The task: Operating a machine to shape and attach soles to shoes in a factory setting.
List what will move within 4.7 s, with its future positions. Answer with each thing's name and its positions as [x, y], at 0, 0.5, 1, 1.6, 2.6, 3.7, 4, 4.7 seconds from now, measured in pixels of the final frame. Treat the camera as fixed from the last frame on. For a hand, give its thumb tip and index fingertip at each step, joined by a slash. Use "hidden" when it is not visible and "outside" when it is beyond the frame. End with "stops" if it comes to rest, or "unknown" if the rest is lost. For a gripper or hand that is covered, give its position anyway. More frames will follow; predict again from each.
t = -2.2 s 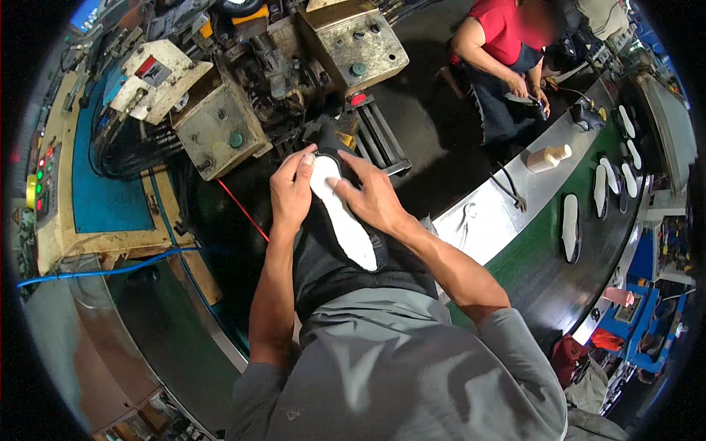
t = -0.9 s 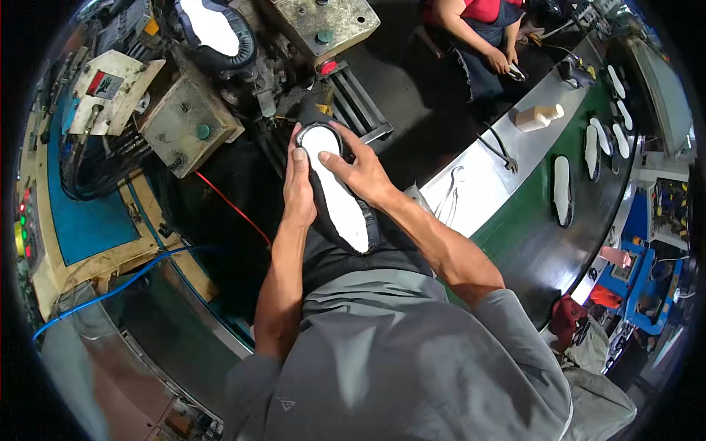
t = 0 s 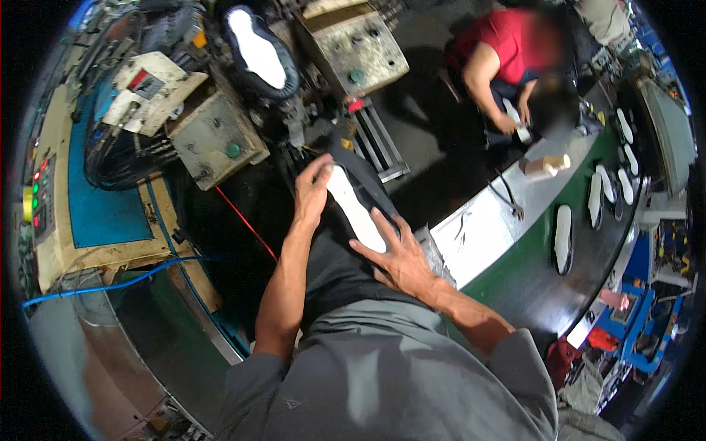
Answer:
black shoe with white insole: [357, 212] [370, 198] [278, 41] [263, 40] [249, 40] [220, 1] hidden hidden
black shoe with white insole: [260, 51] [260, 51] [232, 99] [229, 260] [269, 241] [274, 212] [271, 195] [303, 187]
left hand: [331, 167]/[331, 157] [251, 124]/[250, 117] [215, 100]/[230, 88] [202, 276]/[246, 254] [241, 238]/[276, 229] [250, 206]/[271, 205] [249, 194]/[262, 187] [281, 209]/[286, 177]
right hand: [379, 268]/[354, 244] [380, 254]/[369, 223] [296, 112]/[272, 73] [268, 96]/[253, 63] [258, 94]/[242, 63] [215, 28]/[211, 9] [223, 41]/[220, 15] [328, 187]/[312, 189]

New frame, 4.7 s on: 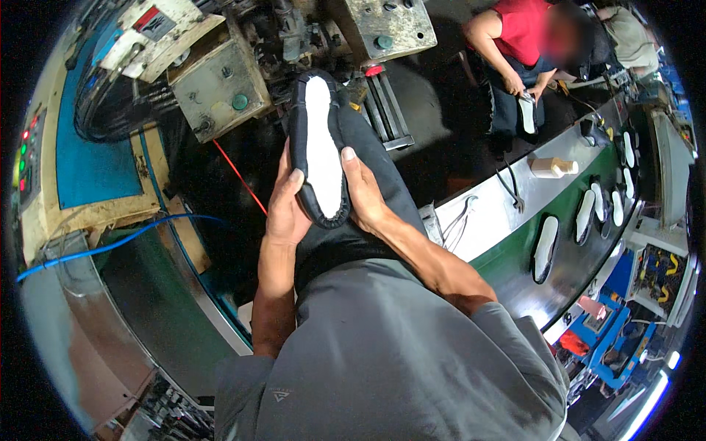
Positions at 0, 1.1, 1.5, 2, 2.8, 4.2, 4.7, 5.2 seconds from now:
black shoe with white insole: [545, 249] [545, 249] [545, 249] [541, 248] [434, 176] [369, 199] stops
left hand: [297, 171]/[301, 136] [191, 226]/[189, 217] [373, 171]/[376, 160] [392, 164]/[393, 156] [395, 171]/[392, 133] [338, 148]/[342, 123] [341, 145]/[347, 122] [349, 144]/[348, 128]
right hand: [345, 151]/[324, 151] [383, 187]/[378, 177] [520, 279]/[533, 280] [523, 250]/[539, 255] [420, 199]/[437, 164] [365, 182]/[375, 133] [348, 171]/[356, 119] [364, 156]/[363, 117]

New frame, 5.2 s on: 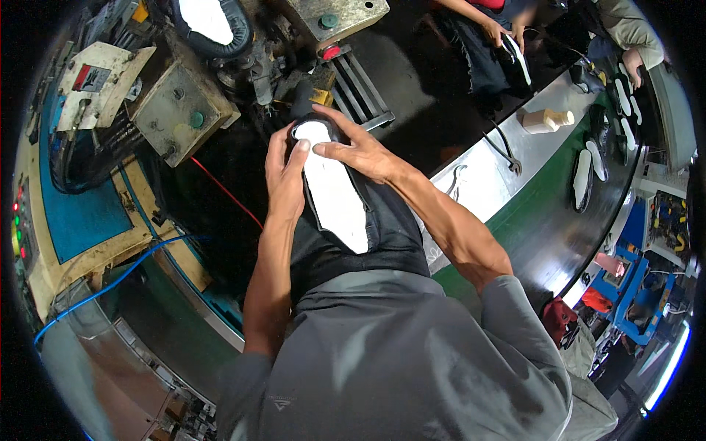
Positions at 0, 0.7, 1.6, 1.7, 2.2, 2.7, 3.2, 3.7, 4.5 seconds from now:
black shoe with white insole: [210, 20] [210, 20] [189, 0] [157, 10] [184, 214] [227, 246] [230, 208] [239, 253] [243, 218]
black shoe with white insole: [333, 190] [333, 178] [328, 54] [273, 11] [209, 4] [214, 16] [214, 16] [202, 5] [191, 2]
left hand: [302, 140]/[301, 123] [328, 209]/[324, 177] [196, 1]/[209, 2] [175, 25]/[195, 19] [179, 228]/[218, 198] [219, 243]/[244, 229] [220, 210]/[251, 197] [227, 244]/[256, 222] [230, 216]/[253, 197]
right hand: [317, 150]/[313, 108] [355, 224]/[353, 172] [349, 145]/[329, 93] [302, 101]/[274, 52] [222, 68]/[195, 38] [263, 89]/[262, 67] [264, 127]/[252, 109] [217, 63]/[191, 29] [214, 64]/[187, 30]

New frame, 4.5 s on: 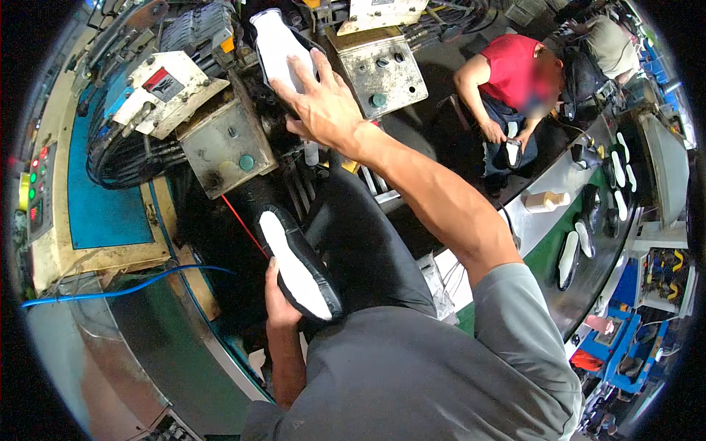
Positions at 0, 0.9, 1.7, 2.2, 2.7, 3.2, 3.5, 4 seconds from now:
black shoe with white insole: [298, 266] [299, 252] [282, 223] [305, 214] [211, 312] hidden hidden hidden
black shoe with white insole: [284, 55] [269, 16] [306, 81] stops
left hand: [272, 259]/[293, 247] [276, 243]/[293, 238] [258, 215]/[286, 208] [301, 249]/[289, 204] [211, 311]/[204, 308] [258, 229]/[256, 214] [442, 264]/[452, 253] [352, 210]/[349, 200]
right hand: [288, 121]/[272, 80] [264, 76]/[254, 40] [264, 62]/[260, 25] [327, 225]/[322, 199] [355, 266]/[350, 256] [400, 238]/[394, 232] [501, 331]/[502, 329] [546, 299]/[561, 298]

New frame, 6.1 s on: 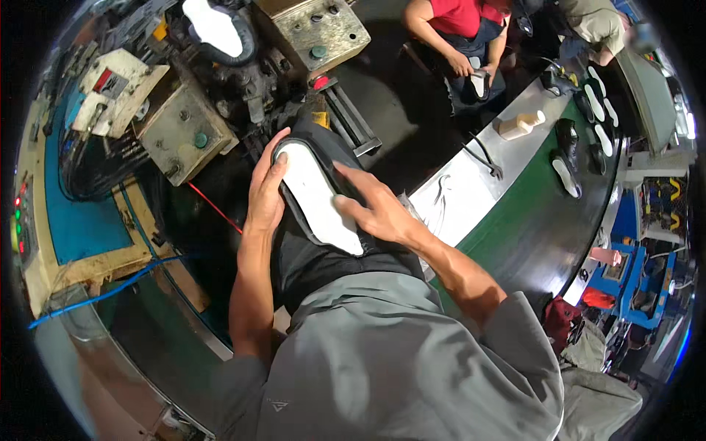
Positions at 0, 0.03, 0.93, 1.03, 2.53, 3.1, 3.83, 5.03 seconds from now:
black shoe with white insole: [216, 29] [216, 29] [216, 29] [216, 29] [216, 29] [216, 29] [219, 19] [228, 235]
black shoe with white insole: [318, 198] [320, 199] [336, 177] [343, 172] [343, 170] [340, 165] [361, 102] [163, 14]
left hand: [284, 153]/[290, 132] [285, 152]/[291, 132] [285, 160]/[284, 138] [286, 163]/[287, 140] [335, 205]/[320, 177] [316, 174]/[299, 158] [201, 43]/[197, 49] [211, 245]/[251, 221]
right hand: [337, 197]/[338, 163] [329, 196]/[335, 155] [340, 164]/[334, 127] [328, 171]/[323, 124] [356, 203]/[364, 175] [364, 237]/[339, 207] [383, 202]/[375, 159] [229, 81]/[206, 52]

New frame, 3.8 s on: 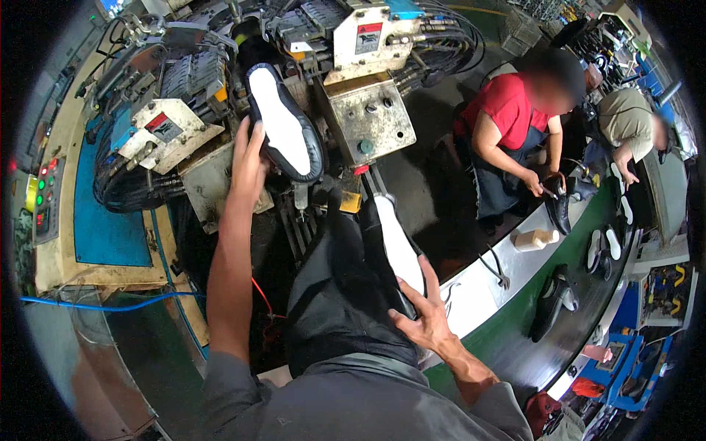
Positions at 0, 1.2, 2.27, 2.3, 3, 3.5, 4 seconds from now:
black shoe with white insole: [281, 122] [261, 316] [288, 302] [289, 301] [291, 265] [270, 259] [312, 273]
black shoe with white insole: [397, 251] [279, 104] [276, 101] [277, 96] [252, 49] hidden hidden
left hand: [258, 122]/[252, 119] [237, 312]/[277, 300] [267, 294]/[298, 290] [268, 293]/[298, 289] [271, 260]/[290, 259] [254, 255]/[279, 246] [306, 290]/[294, 250]
right hand: [395, 314]/[397, 279] [279, 172]/[261, 137] [271, 165]/[258, 129] [270, 162]/[257, 127] [244, 101]/[235, 69] [307, 232]/[313, 216] [332, 272]/[331, 250]

